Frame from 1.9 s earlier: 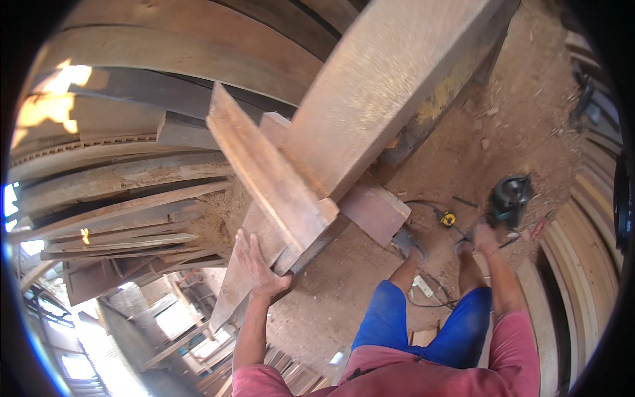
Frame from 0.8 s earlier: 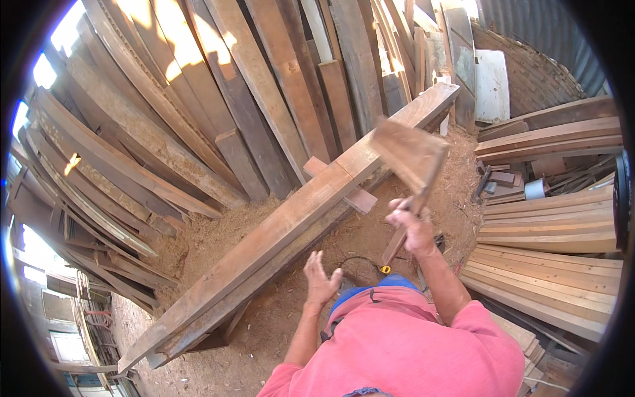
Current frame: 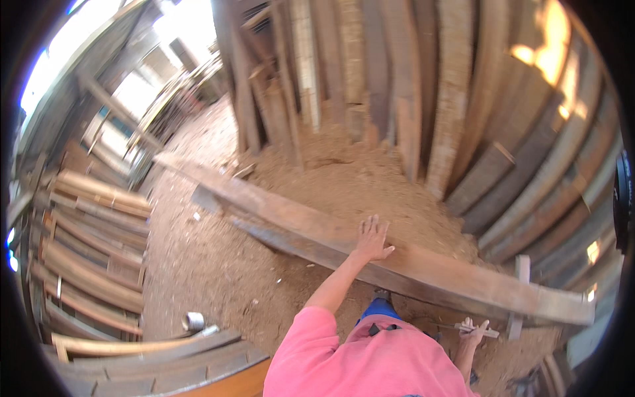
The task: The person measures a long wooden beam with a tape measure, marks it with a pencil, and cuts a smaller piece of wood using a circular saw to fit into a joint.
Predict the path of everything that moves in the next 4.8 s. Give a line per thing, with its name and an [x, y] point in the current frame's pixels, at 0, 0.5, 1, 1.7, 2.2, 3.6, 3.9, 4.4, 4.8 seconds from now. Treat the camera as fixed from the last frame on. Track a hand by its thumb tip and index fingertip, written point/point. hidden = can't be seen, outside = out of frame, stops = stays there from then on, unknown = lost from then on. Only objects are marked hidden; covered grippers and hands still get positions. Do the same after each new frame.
long wooden beam: [337, 241] [309, 226] [318, 228] [296, 221] [305, 225] [368, 256] [372, 260] [370, 257] [371, 250]
wooden square saw guide: [476, 330] [480, 304] [475, 301] [442, 304] [445, 302] [416, 306] [418, 316] [435, 310] [437, 299]
left hand: [391, 249]/[383, 223] [365, 233]/[353, 220] [367, 231]/[357, 216] [324, 221]/[319, 214] [323, 218]/[310, 217] [309, 227]/[302, 223] [307, 226]/[299, 224] [317, 216]/[305, 223] [316, 217]/[308, 223]
right hand: [489, 319]/[475, 323] [487, 289]/[476, 287] [482, 289]/[471, 288] [447, 289]/[435, 284] [449, 287]/[440, 281] [428, 295]/[423, 289] [425, 295]/[418, 296] [426, 286]/[422, 290] [429, 279]/[424, 284]

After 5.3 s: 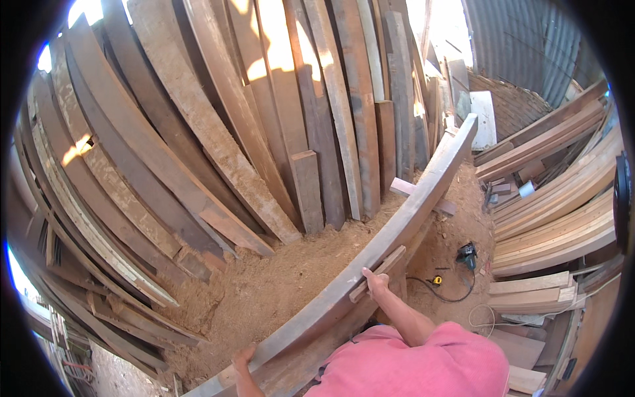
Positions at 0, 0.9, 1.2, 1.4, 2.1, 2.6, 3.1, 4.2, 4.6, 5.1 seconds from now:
long wooden beam: [313, 318] [282, 363] [251, 381] [248, 379] [249, 380] [242, 387] [251, 396] [246, 396] [240, 385] outside
wooden square saw guide: [382, 270] [368, 219] [294, 285] [274, 313] [272, 331] [265, 335] [284, 340] [278, 327] [287, 314] [302, 324]
left hand: [256, 344]/[248, 349] [259, 349]/[263, 357] [262, 348]/[264, 354] [267, 347]/[265, 349] outside outside/[232, 390] outside outside/[249, 396] outside/[232, 392] outside
right hand: [364, 269]/[369, 274] [345, 256]/[350, 250] [292, 292]/[295, 291] [284, 311]/[287, 313] [289, 348]/[290, 335] [292, 349]/[289, 332] [315, 349]/[309, 337] [298, 329]/[302, 320] [298, 315]/[306, 309] [317, 327]/[323, 316]

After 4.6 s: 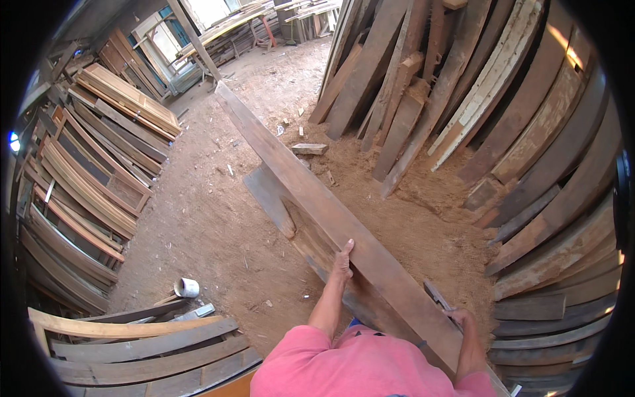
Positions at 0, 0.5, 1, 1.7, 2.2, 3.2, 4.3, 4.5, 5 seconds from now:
long wooden beam: [369, 260] [355, 277] [392, 322] [468, 387] [478, 380] [486, 394] outside stops
wooden square saw guide: [439, 298] [427, 313] [461, 295] outside hidden outside hidden outside outside
left hand: [347, 242]/[349, 240] [335, 260]/[337, 258] [325, 255]/[306, 243] [443, 376]/[469, 360] [482, 362]/[488, 341] [494, 390]/[483, 386] outside outside outside
right hand: [439, 312]/[441, 316] [427, 331]/[432, 332] [446, 315]/[447, 317] outside outside outside outside outside outside

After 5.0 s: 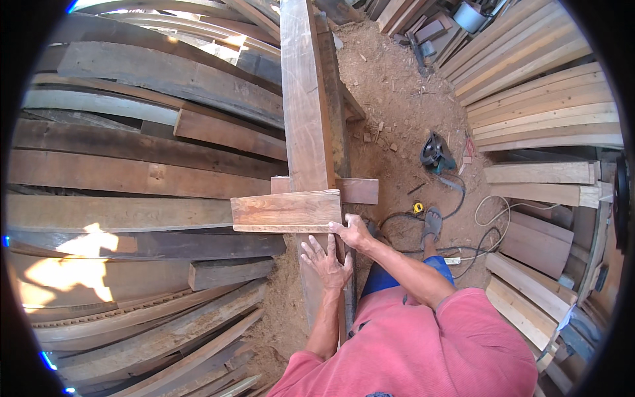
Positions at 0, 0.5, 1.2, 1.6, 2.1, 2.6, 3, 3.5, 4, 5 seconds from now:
teal circular saw: [437, 154] [437, 154] [437, 154] [437, 154] [437, 154] [437, 154] [458, 158] [476, 217] [456, 190] [353, 190]
left hand: [349, 254]/[330, 233] [349, 253]/[334, 233] [347, 256]/[333, 231] [341, 262]/[328, 238] [335, 272]/[322, 248] [337, 277]/[324, 247] [338, 268]/[326, 243] [347, 254]/[332, 231] [351, 251]/[335, 229] [355, 254]/[311, 253]
right hand: [331, 225]/[340, 225] [332, 225]/[340, 227] [339, 226]/[346, 230] [409, 210]/[416, 214] [434, 192]/[429, 182] [435, 182]/[433, 177] [454, 172]/[453, 171] [479, 218]/[482, 211] [462, 205]/[462, 190] [371, 199]/[361, 187]

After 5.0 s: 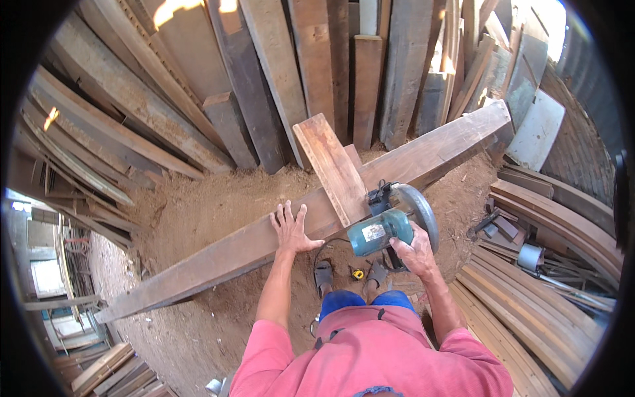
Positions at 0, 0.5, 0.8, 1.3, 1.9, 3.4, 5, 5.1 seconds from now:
teal circular saw: [395, 225] [377, 231] [369, 229] [363, 218] [357, 206] [340, 176] [434, 290] [434, 290]
left hand: [320, 244]/[303, 205] [321, 244]/[305, 206] [322, 244]/[305, 206] [324, 242]/[305, 206] [321, 243]/[306, 206] [322, 243]/[305, 207] [296, 242]/[291, 204] [296, 242]/[291, 204]
right hand: [394, 242]/[396, 229] [379, 252]/[380, 242] [371, 254]/[370, 242] [366, 242]/[365, 231] [359, 226]/[359, 219] [337, 189]/[337, 181] [428, 289]/[432, 285] [428, 289]/[432, 285]

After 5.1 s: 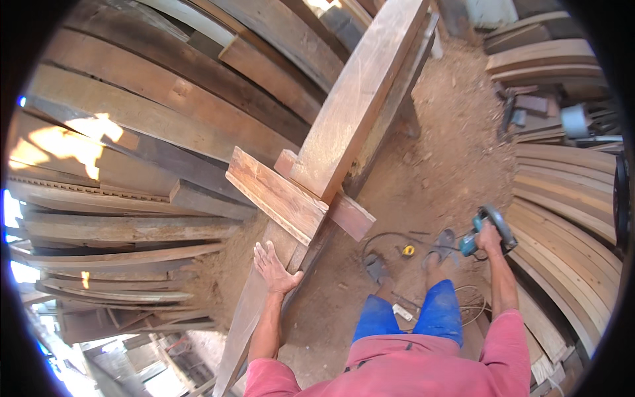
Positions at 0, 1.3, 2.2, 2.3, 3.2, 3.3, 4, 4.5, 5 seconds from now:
long wooden beam: [253, 303] [253, 303] [253, 303] [253, 303] [253, 303] [253, 303] [247, 293] [245, 292] [218, 286]
teal circular saw: [488, 233] [470, 208] stops
short wooden beam offcut: [360, 94] [360, 94] [365, 75] [351, 80] [350, 78] [361, 78] [390, 90] [430, 105] [395, 105]
left hand: [298, 270]/[268, 241] [298, 276]/[268, 243] [314, 267]/[282, 234] [314, 269]/[281, 237] [317, 270]/[283, 238] [318, 270]/[285, 238] [329, 267]/[296, 236] [328, 266]/[297, 237] [278, 218]/[256, 211]
right hand: [481, 235]/[485, 226] [403, 195]/[410, 188] [351, 150]/[362, 152] [346, 152]/[358, 156] [353, 136]/[364, 140] [361, 139]/[367, 141] [408, 55]/[407, 62] [461, 76]/[461, 80] [446, 59]/[440, 66]

